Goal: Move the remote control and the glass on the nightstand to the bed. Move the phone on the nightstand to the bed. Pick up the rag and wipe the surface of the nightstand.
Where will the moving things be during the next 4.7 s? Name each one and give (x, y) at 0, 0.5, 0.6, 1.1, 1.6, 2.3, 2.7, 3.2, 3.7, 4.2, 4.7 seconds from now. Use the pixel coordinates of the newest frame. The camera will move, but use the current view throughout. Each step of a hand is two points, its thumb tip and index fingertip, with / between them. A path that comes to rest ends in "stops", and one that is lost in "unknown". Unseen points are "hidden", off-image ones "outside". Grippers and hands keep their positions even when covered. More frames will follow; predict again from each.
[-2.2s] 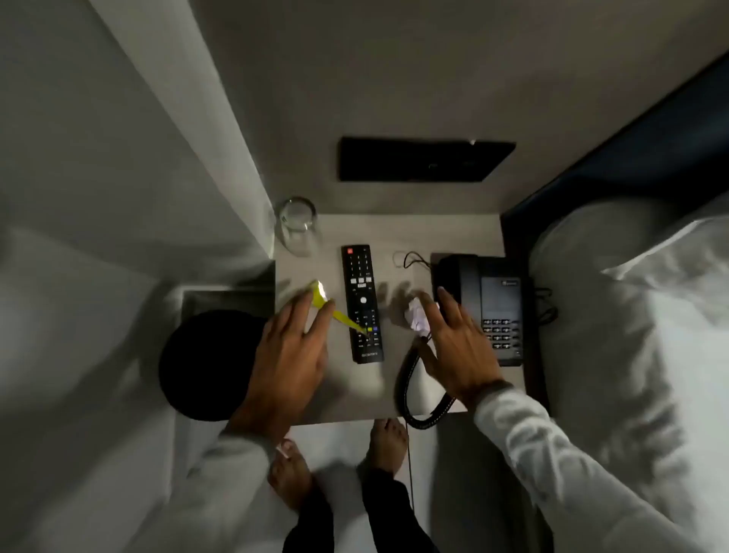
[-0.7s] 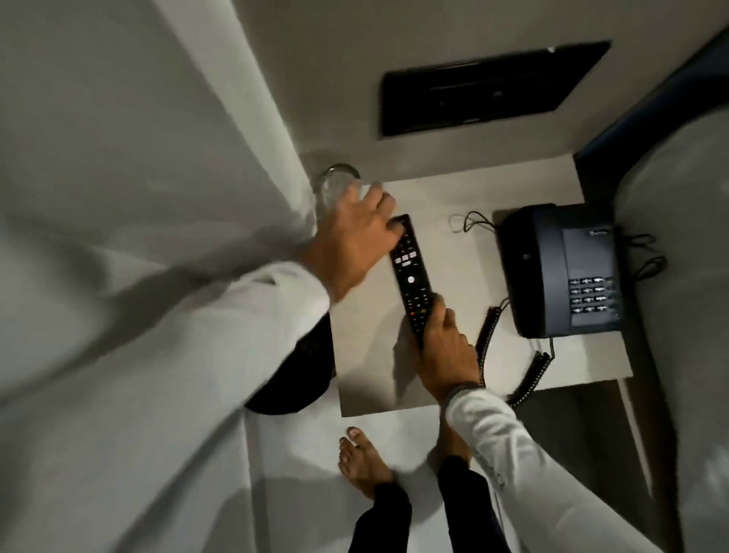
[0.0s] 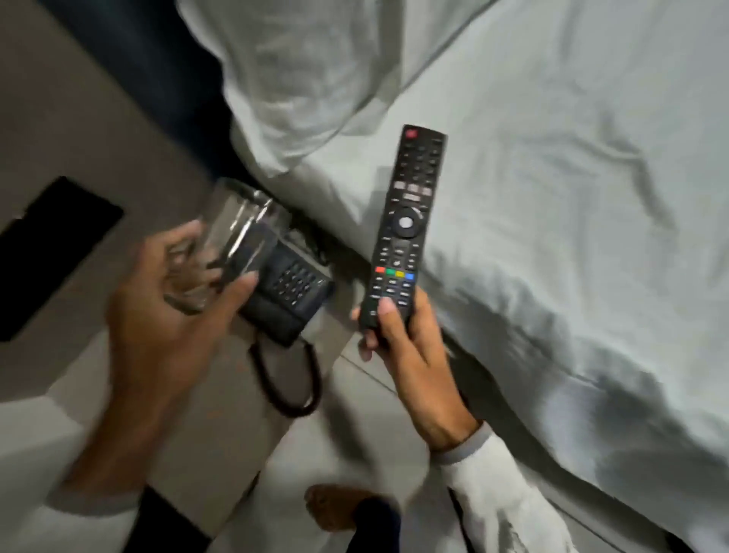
black remote control: (404, 227) outside outside outside outside outside outside outside hidden hidden hidden
clear drinking glass: (224, 245) (649, 194) (645, 198) (646, 211) stops
black corded telephone: (279, 285) (279, 285) (279, 285) (279, 285) (268, 283) (390, 253) (521, 135) (513, 127) stops
left hand: (252, 277)/(202, 226) (726, 202)/(655, 185) (715, 215)/(647, 189) (367, 291)/(312, 240) (252, 295)/(219, 292) (372, 210)/(350, 167) (535, 70)/(522, 41) (394, 150)/(368, 93) outside unknown
right hand: (382, 301)/(375, 288) outside/(723, 277) outside (425, 282)/(469, 209) (268, 281)/(294, 241) (385, 291)/(461, 235) (556, 123)/(601, 106) (482, 116)/(527, 29) outside unknown

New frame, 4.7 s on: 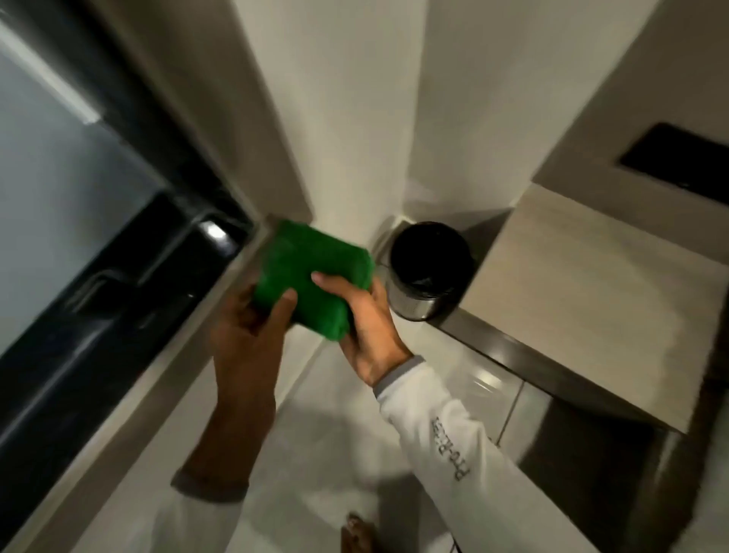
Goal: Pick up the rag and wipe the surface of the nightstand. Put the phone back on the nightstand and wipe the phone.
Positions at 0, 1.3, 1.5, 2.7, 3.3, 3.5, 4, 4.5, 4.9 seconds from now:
green rag: (316, 279) (572, 332) (519, 283) (523, 234) (516, 268) stops
left hand: (287, 296)/(265, 279) (465, 257)/(465, 231) (461, 253)/(464, 228) (466, 207)/(476, 179) (584, 235)/(593, 208) outside outside outside outside
right hand: (314, 284)/(315, 261) (548, 319)/(580, 312) (495, 267)/(519, 256) (507, 224)/(526, 210) (630, 282)/(678, 273) outside outside outside outside

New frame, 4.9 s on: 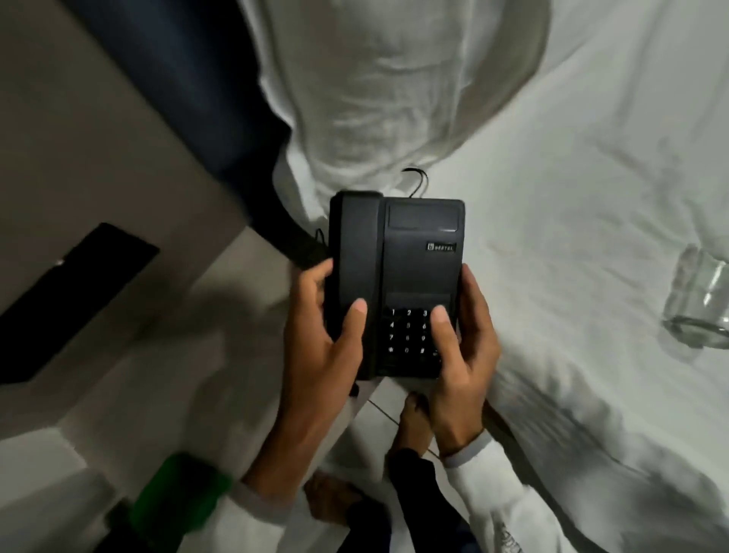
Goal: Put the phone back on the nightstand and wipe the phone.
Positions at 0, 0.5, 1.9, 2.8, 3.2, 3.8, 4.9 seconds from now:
black corded telephone: (395, 285) (265, 342) (289, 321) stops
green rag: (180, 498) (180, 498) (174, 509) (272, 357) (252, 318) (266, 317) (258, 274)
left hand: (360, 303)/(339, 263) (255, 369)/(231, 361) (139, 534)/(120, 517) (231, 408)/(200, 386) (250, 369)/(215, 337) (262, 365)/(232, 336) (283, 356)/(237, 319)
right hand: (438, 302)/(460, 263) (279, 331)/(286, 294) (164, 506)/(144, 462) (261, 372)/(250, 349) (235, 340)/(235, 292) (256, 344)/(243, 308) (250, 295)/(245, 265)

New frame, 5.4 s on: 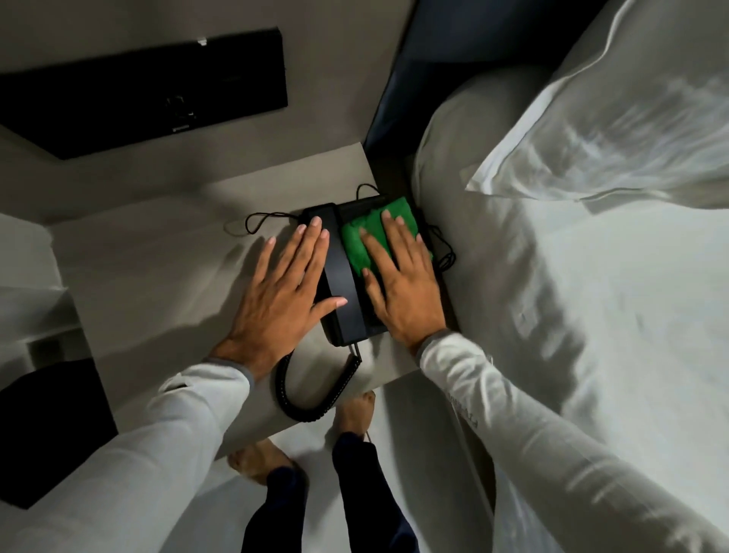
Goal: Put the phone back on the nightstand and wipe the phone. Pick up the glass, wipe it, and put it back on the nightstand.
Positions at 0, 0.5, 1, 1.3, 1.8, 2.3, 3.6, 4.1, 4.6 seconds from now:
clear drinking glass: hidden hidden hidden hidden hidden hidden outside (437, 349) (236, 412)
green rag: (379, 235) (399, 303) (410, 342) (435, 325) (375, 353) (377, 337) outside (509, 267) (47, 357)
left hand: (342, 296)/(317, 231) (341, 296)/(318, 232) (340, 297)/(318, 233) (343, 296)/(321, 233) (338, 308)/(346, 286) (366, 293)/(370, 302) outside (508, 323)/(545, 286) (8, 426)/(114, 333)
right hand: (368, 269)/(368, 230) (376, 338)/(387, 302) (387, 381)/(395, 347) (419, 352)/(434, 328) (434, 321)/(376, 318) (408, 326)/(400, 289) outside (489, 301)/(449, 263) (237, 339)/(227, 314)

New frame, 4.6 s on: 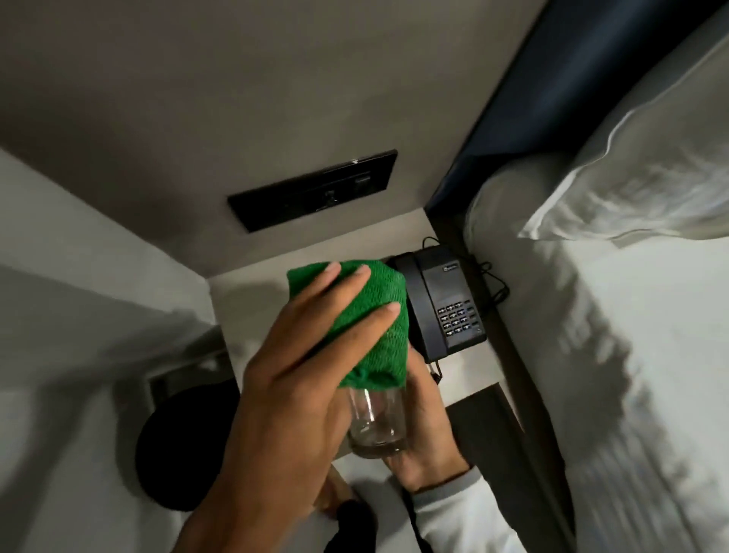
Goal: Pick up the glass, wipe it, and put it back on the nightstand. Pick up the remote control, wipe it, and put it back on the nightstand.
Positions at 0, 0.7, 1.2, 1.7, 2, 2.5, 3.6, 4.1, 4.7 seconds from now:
black remote control: outside outside outside outside outside outside outside (560, 326) (388, 278)
clear drinking glass: (376, 397) (284, 334) (223, 286) (215, 289) stops
green rag: (355, 322) (177, 431) (180, 450) (164, 436) (273, 375) outside (725, 264) (425, 256) (413, 414)
left hand: (339, 355)/(385, 310) (177, 448)/(155, 403) (181, 470)/(153, 430) (154, 433)/(156, 400) (296, 392)/(278, 360) outside (699, 282)/outside (400, 303)/(441, 229) (385, 432)/(437, 359)
right hand: (390, 337)/(369, 326) (255, 348)/(283, 304) (198, 313)/(214, 268) (209, 313)/(233, 272) (354, 305)/(376, 261) outside outside/(717, 328) unknown

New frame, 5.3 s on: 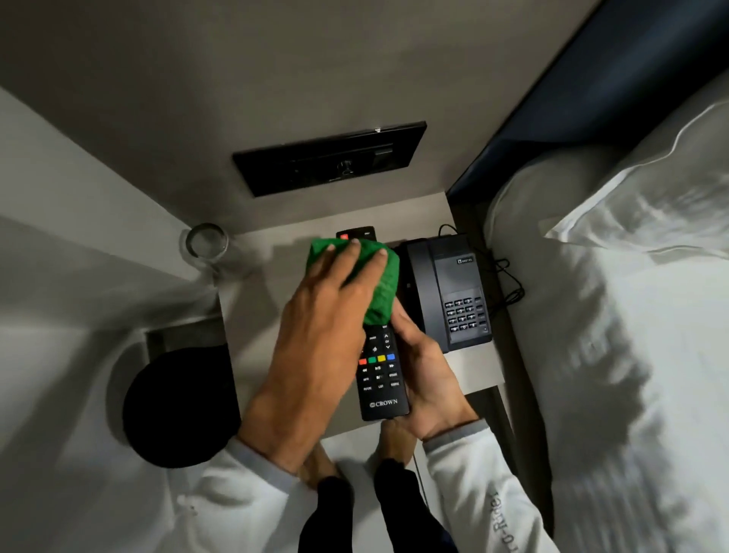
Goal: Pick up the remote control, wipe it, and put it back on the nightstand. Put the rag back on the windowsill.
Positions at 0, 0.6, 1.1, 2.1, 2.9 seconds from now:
black remote control: (372, 326) (333, 306) (333, 289) (351, 324) hidden
green rag: (359, 277) (297, 440) (275, 424) (284, 460) hidden
left hand: (349, 316)/(381, 236) (265, 470)/(314, 404) (256, 451)/(287, 395) (294, 465)/(281, 425) unknown
right hand: (380, 307)/(357, 285) (345, 304)/(338, 293) (327, 307)/(360, 290) (341, 346)/(363, 330) unknown

